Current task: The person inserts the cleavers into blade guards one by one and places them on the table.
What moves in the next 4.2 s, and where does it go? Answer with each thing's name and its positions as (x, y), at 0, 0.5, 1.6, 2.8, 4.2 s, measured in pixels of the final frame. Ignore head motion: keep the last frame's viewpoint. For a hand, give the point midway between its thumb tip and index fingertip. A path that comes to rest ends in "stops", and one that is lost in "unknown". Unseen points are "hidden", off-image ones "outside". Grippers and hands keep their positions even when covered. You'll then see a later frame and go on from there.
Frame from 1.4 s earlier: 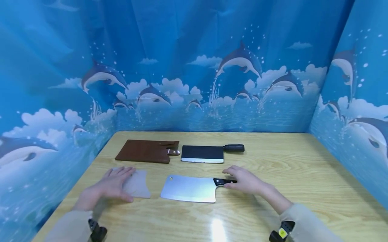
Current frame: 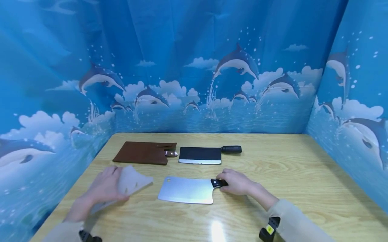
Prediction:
silver cleaver with black riveted handle: (199, 190) (203, 187) (222, 170) (227, 169) (234, 186)
translucent white plastic blade guard: (121, 186) (128, 183) (162, 178) (171, 176) (172, 183)
left hand: (125, 182) (135, 178) (167, 178) (176, 177) (184, 183)
right hand: (218, 185) (224, 184) (240, 170) (244, 168) (250, 180)

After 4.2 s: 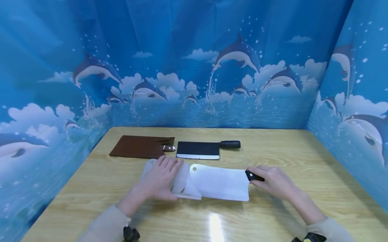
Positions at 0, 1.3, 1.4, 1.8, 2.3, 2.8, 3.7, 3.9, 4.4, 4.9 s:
silver cleaver with black riveted handle: (232, 182) (230, 191) (230, 193) (227, 193) (219, 191) (210, 184) (201, 181) (200, 181) (197, 184) (188, 185)
translucent white plastic blade guard: (170, 179) (167, 186) (167, 187) (171, 189) (171, 187) (177, 182) (186, 181) (186, 181) (184, 184) (175, 185)
left hand: (181, 179) (181, 187) (181, 189) (183, 191) (184, 189) (190, 184) (200, 184) (199, 184) (191, 186) (183, 187)
right hand: (248, 176) (247, 183) (247, 184) (244, 186) (237, 186) (228, 180) (218, 177) (218, 177) (216, 180) (220, 178)

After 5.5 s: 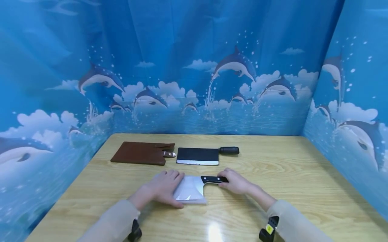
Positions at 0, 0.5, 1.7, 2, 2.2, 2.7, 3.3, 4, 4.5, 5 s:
black-bladed cleaver: (206, 155) (206, 155) (206, 155) (205, 156) (206, 156) (206, 157) (206, 157) (206, 159) (207, 160) (213, 161)
brown leather blade sheath: (142, 153) (142, 153) (141, 153) (141, 154) (140, 156) (139, 160) (138, 164) (134, 164) (136, 161) (142, 163)
left hand: (185, 189) (180, 180) (156, 154) (156, 156) (157, 157) (157, 160) (156, 163) (153, 158) (155, 155) (162, 160)
right hand: (218, 181) (219, 179) (229, 150) (229, 151) (228, 151) (225, 152) (224, 153) (224, 155) (226, 161) (234, 160)

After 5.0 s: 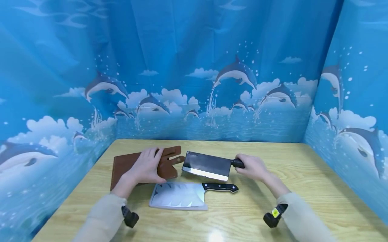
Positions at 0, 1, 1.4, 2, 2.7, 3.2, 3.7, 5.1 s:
black-bladed cleaver: (215, 166) (215, 174) (210, 175) (209, 175) (207, 173) (201, 172) (201, 172) (200, 158)
brown leather blade sheath: (144, 167) (158, 170) (164, 172) (163, 171) (172, 170) (176, 170) (177, 170) (181, 159)
left hand: (165, 165) (178, 172) (183, 174) (182, 174) (190, 174) (197, 175) (198, 174) (200, 161)
right hand: (236, 166) (236, 171) (231, 171) (237, 169) (234, 167) (226, 165) (230, 163) (218, 149)

